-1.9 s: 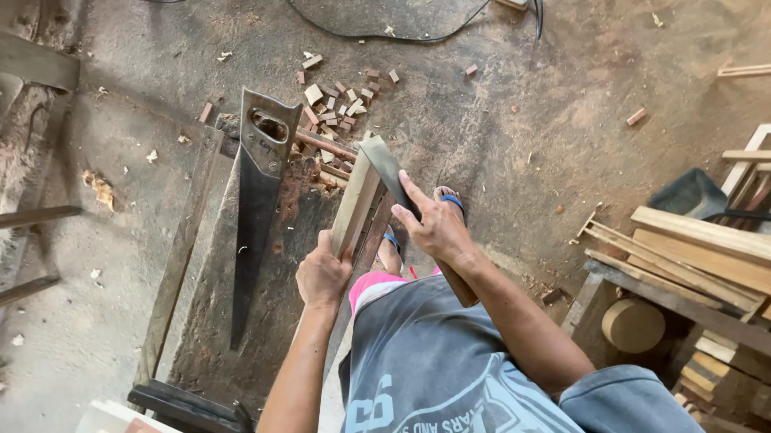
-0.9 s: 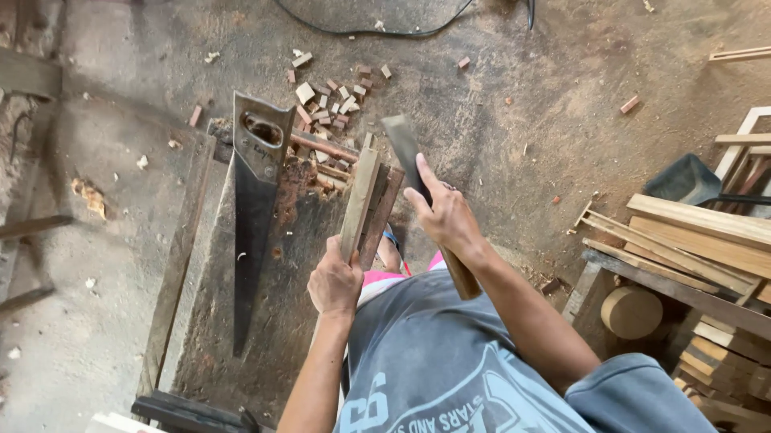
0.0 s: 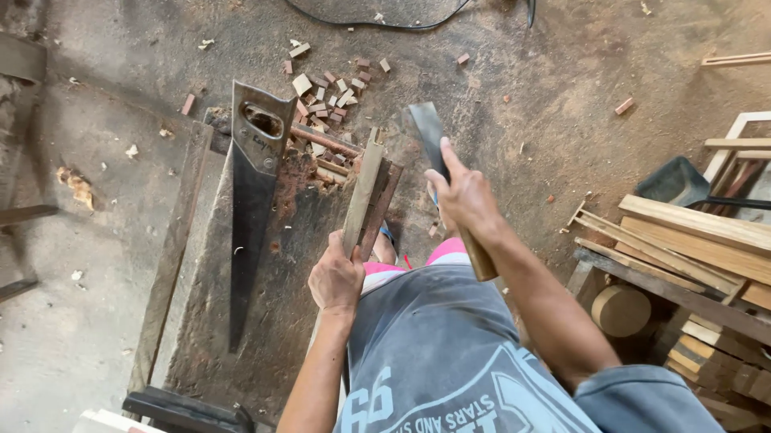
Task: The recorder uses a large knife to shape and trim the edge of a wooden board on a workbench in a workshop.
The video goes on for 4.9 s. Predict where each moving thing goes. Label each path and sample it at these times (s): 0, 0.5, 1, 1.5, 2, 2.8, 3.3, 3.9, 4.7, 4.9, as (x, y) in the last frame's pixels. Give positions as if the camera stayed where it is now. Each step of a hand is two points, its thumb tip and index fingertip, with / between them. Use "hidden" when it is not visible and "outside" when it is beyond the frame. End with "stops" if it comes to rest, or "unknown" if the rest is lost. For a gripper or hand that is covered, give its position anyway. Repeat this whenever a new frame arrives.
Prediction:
wide-bladed chisel knife with wooden handle: (453, 190) (410, 207) (404, 203) (436, 169) (498, 154) (475, 149) (455, 150) (394, 113) (308, 207) (346, 240)
pale wooden board with notched ends: (349, 243) (335, 234) (329, 234) (336, 235) (310, 284) (260, 305) (279, 314) (317, 319) (395, 368) (395, 368)
hand saw: (251, 195) (251, 195) (251, 195) (251, 195) (251, 195) (251, 195) (251, 195) (251, 195) (251, 195) (285, 292)
left hand: (357, 247)/(341, 233) (352, 245)/(326, 240) (351, 246)/(325, 239) (351, 250)/(334, 232) (325, 274)/(322, 238) (242, 320)/(226, 363) (258, 324)/(259, 351) (303, 346)/(325, 354) (344, 256)/(332, 262) (359, 295)/(358, 304)
right hand: (428, 173)/(449, 138) (405, 202)/(410, 162) (406, 202)/(411, 159) (432, 170)/(447, 135) (467, 156)/(473, 167) (430, 228)/(396, 186) (376, 248)/(348, 225) (332, 211)/(293, 183) (297, 281)/(275, 274) (325, 218)/(289, 230)

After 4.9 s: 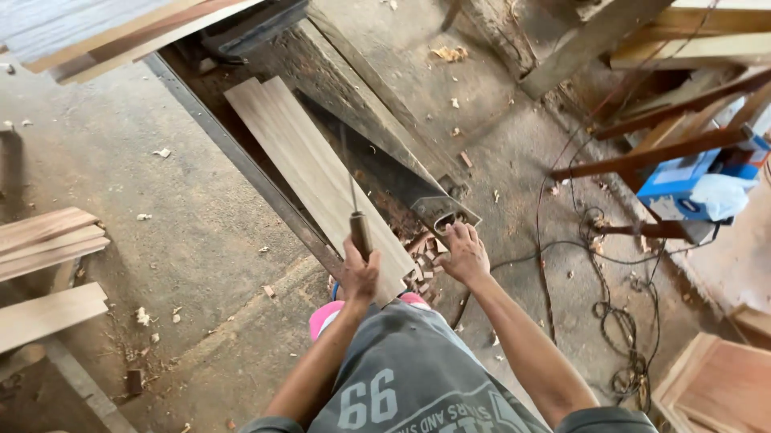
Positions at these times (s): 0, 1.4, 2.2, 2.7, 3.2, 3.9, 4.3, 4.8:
wide-bladed chisel knife with wooden handle: (357, 212) (250, 150) stops
hand saw: (395, 171) (247, 230) (182, 342) (159, 356) (116, 357) (116, 362) (119, 366) (106, 357)
left hand: (376, 248)/(357, 232) (171, 285)/(156, 298) (156, 317)/(169, 322) (118, 321)/(134, 325) (136, 313)/(149, 318) (118, 319)/(129, 323) (119, 321)/(129, 326) (123, 315)/(134, 317)
right hand: (437, 254)/(446, 222) (355, 226)/(338, 190) (267, 320)/(234, 308) (252, 341)/(219, 326) (206, 341)/(174, 338) (200, 345)/(166, 334) (209, 347)/(176, 336) (192, 342)/(161, 329)

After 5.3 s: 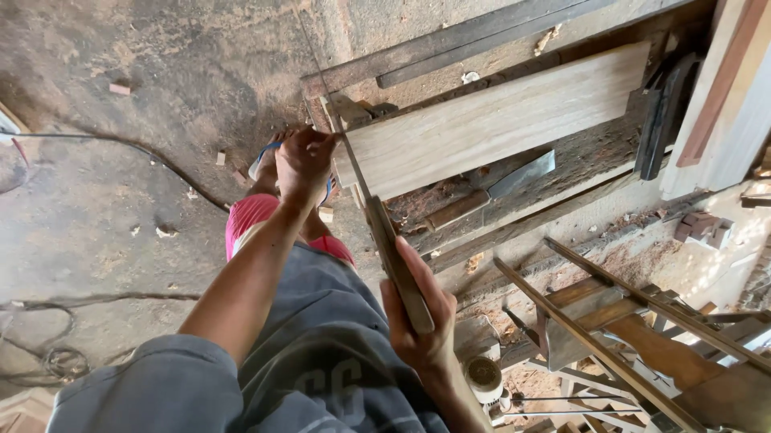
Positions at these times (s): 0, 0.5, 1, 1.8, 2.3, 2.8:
wide-bladed chisel knife with wooden handle: (492, 192) (492, 192) (492, 192) (492, 192) (492, 192) (388, 385)
hand saw: (367, 198) (385, 245) (369, 160) (638, 267) (580, 281) (511, 299)
left hand: (338, 136)/(331, 141) (348, 129)/(339, 136) (363, 140)/(356, 147) (186, 412)/(173, 413) outside outside/(213, 414)
right hand: (389, 283)/(405, 242) (409, 347)/(429, 307) (391, 253)/(409, 213) (539, 320)/(556, 314) (499, 332)/(515, 320) outside/(417, 429)

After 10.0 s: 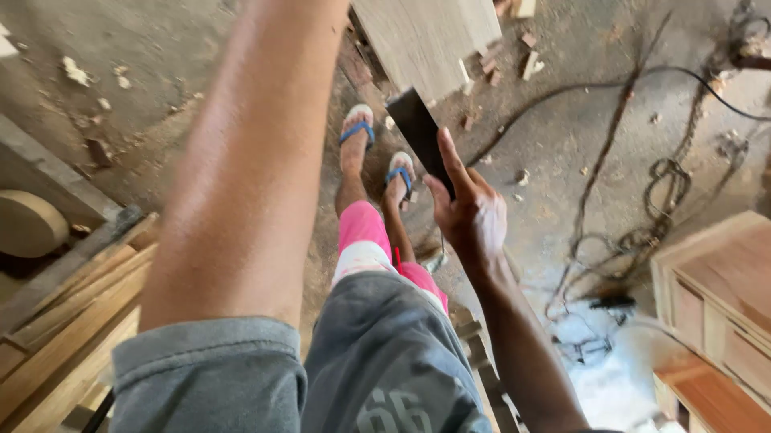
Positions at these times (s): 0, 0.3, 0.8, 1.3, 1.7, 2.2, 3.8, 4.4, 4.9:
wide-bladed chisel knife with wooden handle: (446, 178) (461, 230) (492, 305) (444, 285) (290, 356) (309, 294) (214, 295) (233, 330) (251, 336)
right hand: (426, 181)/(447, 130) (443, 229)/(466, 187) (473, 287)/(515, 254) (441, 262)/(483, 240) (355, 292)/(374, 255) (377, 245)/(393, 206) (281, 276)/(317, 287) (299, 306)/(343, 302) (308, 308)/(346, 321)

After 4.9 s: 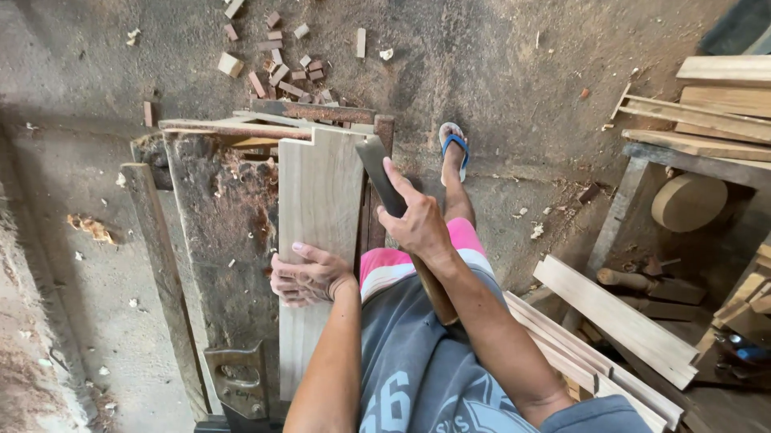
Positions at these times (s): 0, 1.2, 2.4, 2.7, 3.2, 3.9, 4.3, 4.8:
wide-bladed chisel knife with wooden handle: (407, 231) (410, 249) (397, 242) (450, 188) (584, 101) (457, 89) (453, 92) (470, 78)
pale wooden board with notched ends: (316, 259) (317, 266) (313, 265) (337, 268) (397, 276) (388, 237) (385, 238) (387, 231)
left hand: (295, 244)/(274, 256) (296, 254)/(275, 266) (290, 258)/(272, 272) (312, 259)/(293, 272) (387, 237)/(360, 246) (364, 270)/(352, 267) stops
right hand: (382, 208)/(391, 156) (384, 227)/(388, 172) (361, 214)/(373, 155) (429, 160)/(437, 132) (533, 134)/(509, 118) (458, 133)/(440, 153) (449, 133)/(438, 160) (470, 126)/(444, 142)

